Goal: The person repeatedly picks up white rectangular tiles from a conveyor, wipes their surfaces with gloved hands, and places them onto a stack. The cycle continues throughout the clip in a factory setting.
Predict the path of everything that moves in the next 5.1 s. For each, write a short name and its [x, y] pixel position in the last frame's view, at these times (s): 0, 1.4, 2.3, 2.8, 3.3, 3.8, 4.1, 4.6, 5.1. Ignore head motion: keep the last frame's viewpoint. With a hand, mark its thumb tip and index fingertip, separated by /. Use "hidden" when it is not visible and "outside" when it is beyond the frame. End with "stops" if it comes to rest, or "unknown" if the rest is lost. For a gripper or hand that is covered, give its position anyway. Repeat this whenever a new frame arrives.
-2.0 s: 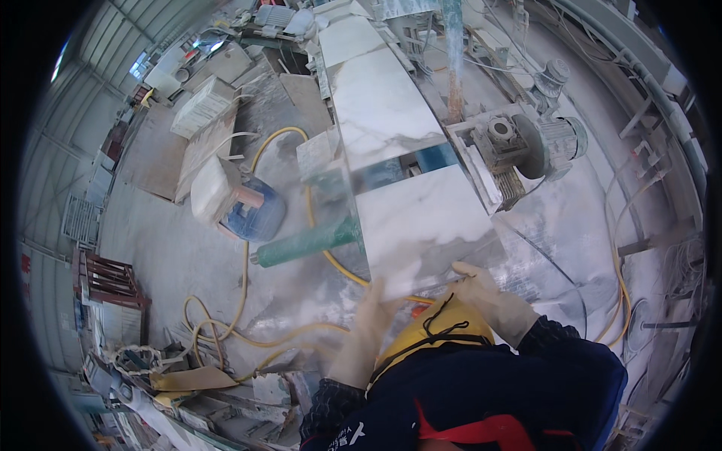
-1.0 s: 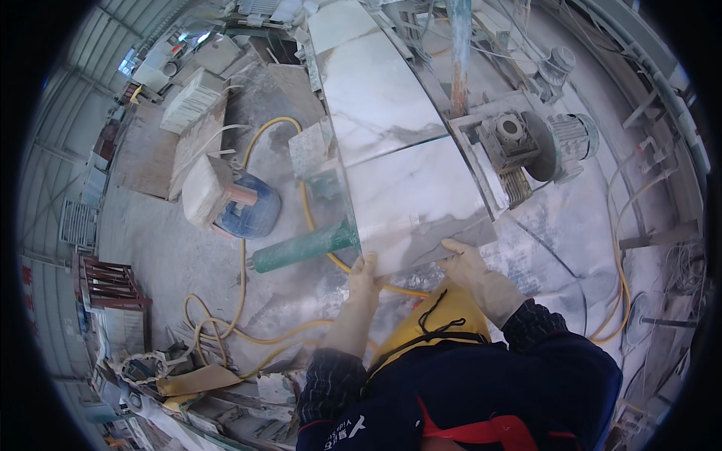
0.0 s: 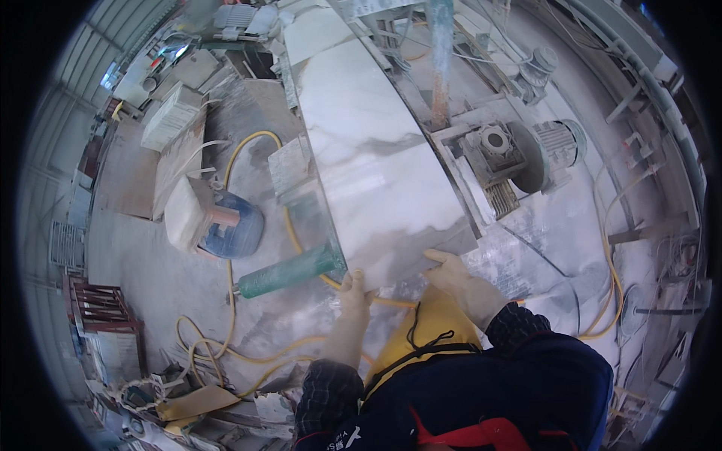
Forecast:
white marble tile with grey veins: [397, 214] [304, 430] stops
left hand: [358, 270]/[361, 265] outside outside outside outside outside stops
right hand: [423, 271]/[421, 254] [327, 343]/[329, 339] [307, 384]/[307, 382] [324, 379]/[323, 377] [322, 378]/[322, 378] [325, 378]/[322, 376] [324, 380]/[321, 378] [323, 378]/[322, 377] [321, 369]/[320, 366]

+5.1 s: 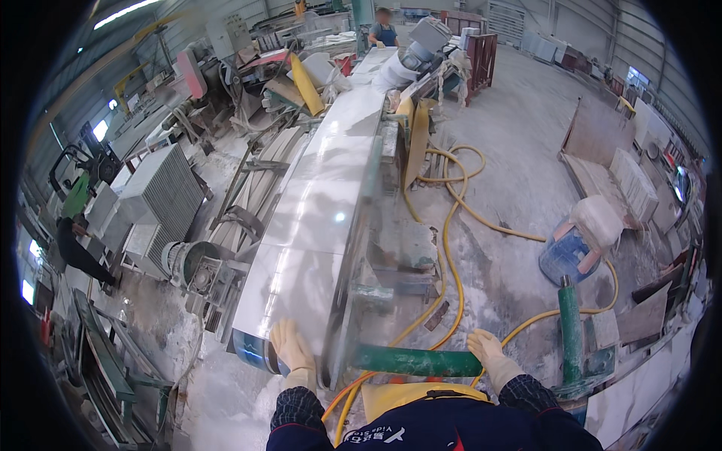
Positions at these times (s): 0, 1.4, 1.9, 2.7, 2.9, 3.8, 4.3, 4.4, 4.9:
white marble tile with broad grey patches: [289, 295] [283, 305] [278, 306] [278, 313] [277, 315] [280, 323] [281, 316] [279, 315] [287, 321]
left hand: [299, 333]/[291, 321] [314, 345]/[293, 323] [317, 349]/[292, 325] [316, 355]/[290, 330] [316, 356]/[290, 332] [299, 348]/[282, 335] [295, 345]/[278, 336] [295, 346]/[278, 337] [280, 367]/[277, 368]
right hand: [478, 334]/[475, 330] [478, 331]/[474, 326] [480, 328]/[473, 325] [479, 329]/[474, 325] [480, 330]/[474, 326] [478, 326]/[474, 324] [372, 302]/[369, 300] [349, 306]/[347, 305] [315, 320]/[314, 317]

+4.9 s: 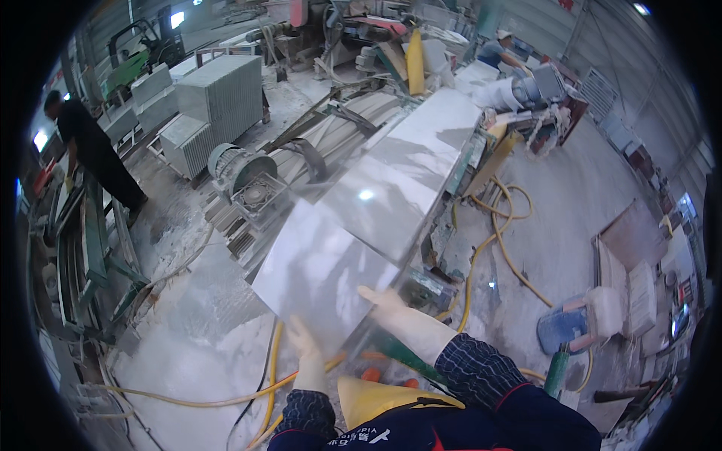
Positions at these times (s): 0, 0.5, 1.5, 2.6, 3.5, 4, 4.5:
white marble tile with broad grey patches: [324, 274] [461, 299] outside outside outside outside outside
left hand: [293, 317]/[285, 316] [341, 306]/[340, 297] outside/[506, 450] [523, 445]/[514, 442] [519, 445]/[514, 442] [521, 449]/[513, 446] [478, 362]/[476, 357]
right hand: [360, 285]/[356, 282] [438, 343]/[432, 328] outside outside outside outside outside

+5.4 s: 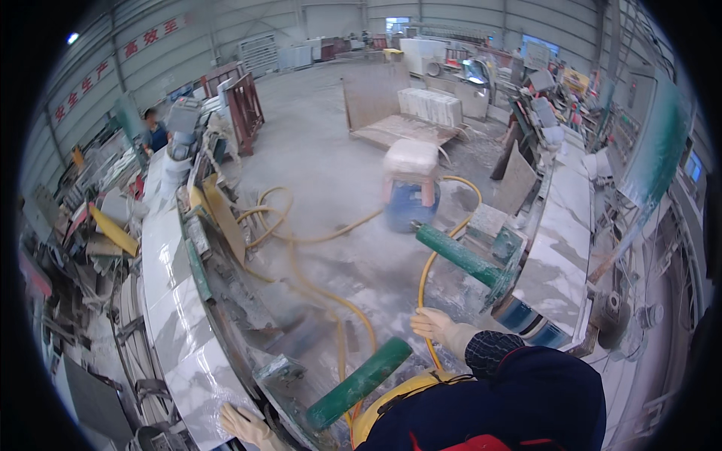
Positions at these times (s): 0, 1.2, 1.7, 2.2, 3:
white marble tile with grey streaks: [212, 395] [205, 419] [207, 429] [208, 433] [211, 437]
left hand: [239, 409]/[226, 405] [252, 411]/[241, 407] [252, 411]/[239, 408] [253, 414]/[240, 411] [257, 418]/[244, 416]
right hand: [419, 309]/[415, 312] [382, 318]/[374, 330] [362, 315]/[359, 326] [354, 323]/[353, 331] [354, 328]/[354, 333]

